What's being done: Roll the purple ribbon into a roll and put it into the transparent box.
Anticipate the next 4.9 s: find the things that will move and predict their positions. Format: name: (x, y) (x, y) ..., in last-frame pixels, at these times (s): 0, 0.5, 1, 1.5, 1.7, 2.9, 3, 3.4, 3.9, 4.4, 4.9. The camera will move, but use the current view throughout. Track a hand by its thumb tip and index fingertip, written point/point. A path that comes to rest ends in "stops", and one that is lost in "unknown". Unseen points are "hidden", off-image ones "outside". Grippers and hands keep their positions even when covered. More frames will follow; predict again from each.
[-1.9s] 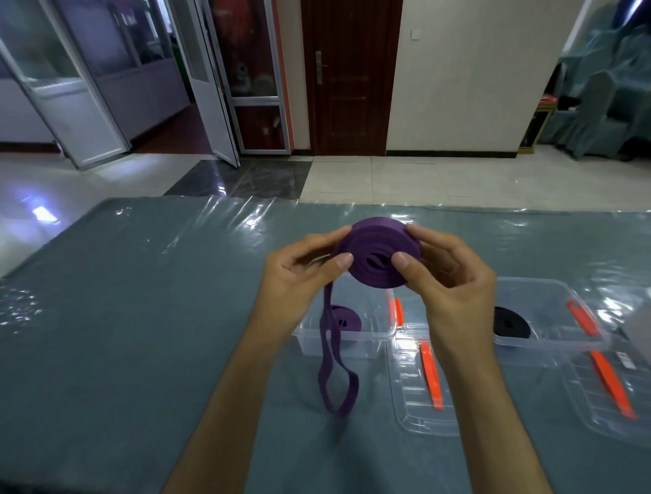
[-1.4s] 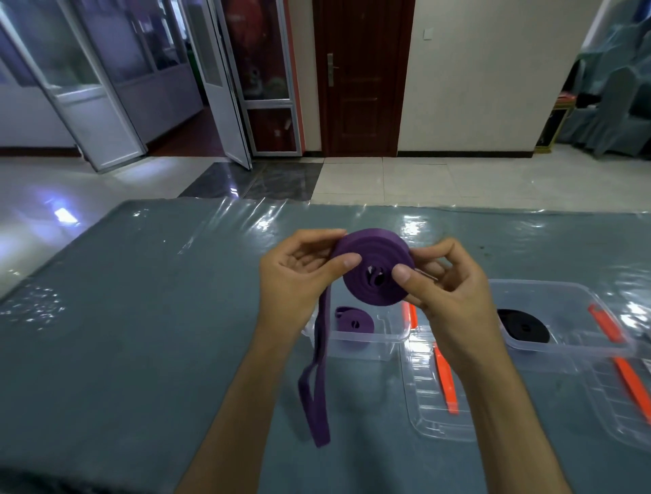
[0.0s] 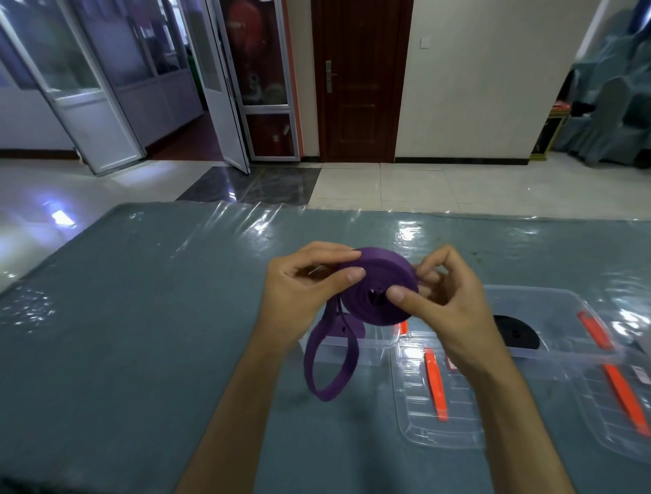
purple ribbon roll: (377, 287) (390, 286) (388, 283) (384, 287) (386, 280) (378, 327) (375, 332) (372, 321) (373, 326) (366, 323) (353, 305)
left hand: (357, 268)/(354, 245) (369, 264)/(367, 243) (366, 271)/(369, 238) (363, 265)/(354, 241) (360, 273)/(357, 249) (357, 311)/(346, 297) (354, 311)/(343, 299) (345, 311)/(343, 296) (343, 314)/(336, 312) (337, 322)/(329, 312) (333, 300)/(327, 291)
right hand: (395, 286)/(415, 273) (402, 281)/(418, 248) (397, 286)/(411, 255) (387, 292)/(411, 263) (386, 285)/(403, 245) (396, 303)/(398, 274) (395, 305)/(390, 276) (389, 302)/(385, 279) (376, 311)/(392, 293) (374, 309)/(390, 303) (363, 301)/(376, 296)

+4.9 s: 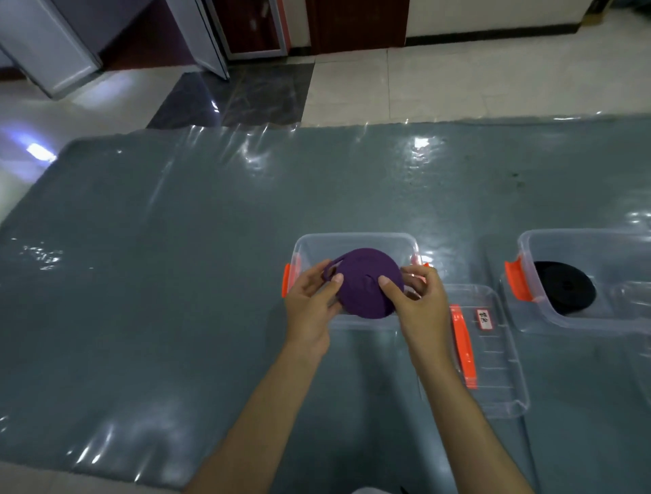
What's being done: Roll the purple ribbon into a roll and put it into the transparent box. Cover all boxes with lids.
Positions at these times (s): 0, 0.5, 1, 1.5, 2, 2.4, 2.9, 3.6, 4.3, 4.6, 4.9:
purple ribbon roll: (367, 282) (354, 283) stops
clear lid with orange handle: (465, 347) (465, 347) (465, 347) (465, 347) (463, 346) (475, 363) (493, 382) (355, 276) stops
left hand: (340, 279)/(331, 265) (341, 272)/(333, 260) (343, 274)/(338, 272) (337, 301)/(335, 302) (325, 364)/(321, 309) (323, 369)/(322, 310) (325, 368)/(325, 312) (299, 292)/(293, 267) (299, 284)/(287, 266) (296, 280)/(291, 258) (295, 298)/(298, 275)
right hand: (380, 280)/(398, 271) (364, 289)/(369, 296) (366, 290)/(374, 291) (435, 306)/(433, 292) (465, 351)/(471, 339) (468, 368)/(480, 358) (491, 400)/(506, 390) (355, 285)/(348, 274) (416, 274)/(428, 261) (416, 272)/(424, 255) (437, 306)/(435, 293)

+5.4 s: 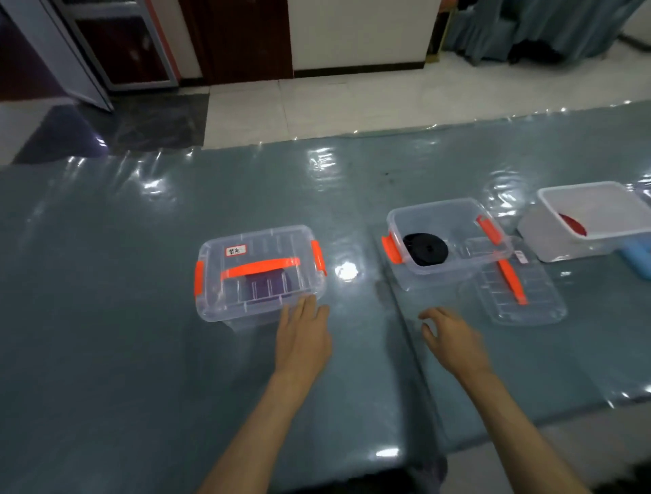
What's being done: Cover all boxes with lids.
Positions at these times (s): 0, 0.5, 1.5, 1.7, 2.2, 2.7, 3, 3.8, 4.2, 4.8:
clear lid with orange handle: (511, 279) (511, 279) (526, 277) (540, 278) (511, 240) (441, 236) (444, 236) stops
left hand: (320, 322)/(324, 302) (433, 305)/(439, 264) (445, 317)/(445, 270) (445, 318)/(446, 270) (446, 312)/(445, 267) (420, 261)/(408, 254) (404, 237)/(384, 238) (436, 259)/(431, 245) (517, 292)/(514, 282) (612, 261)/(598, 244)
right hand: (427, 328)/(424, 320) (517, 314)/(508, 304) (529, 282)/(537, 272) (544, 283)/(550, 276) (520, 247)/(518, 234) (456, 238)/(446, 228) (480, 230)/(471, 210) (533, 248)/(525, 240) (609, 291)/(602, 290) outside

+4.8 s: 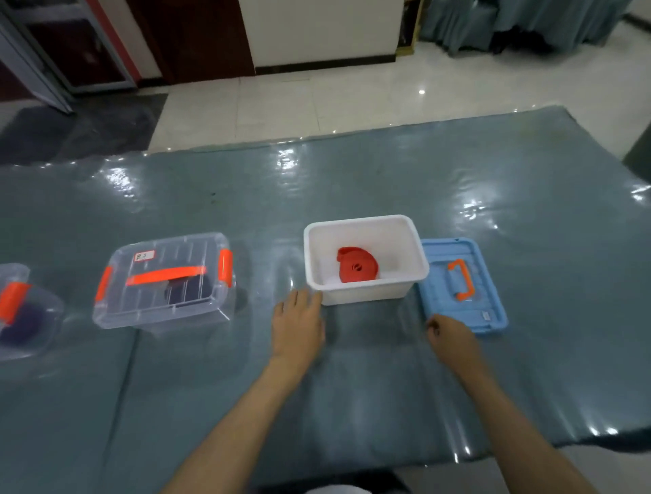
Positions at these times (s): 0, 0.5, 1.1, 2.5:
blue lid with orange handle: (459, 284) (460, 283) (479, 225) (363, 252)
left hand: (313, 320)/(317, 296) (322, 330)/(331, 287) (327, 330)/(333, 287) (313, 271)/(299, 253)
right hand: (433, 332)/(430, 331) (462, 296)/(467, 299) (486, 248)/(492, 251) (400, 266)/(415, 240)

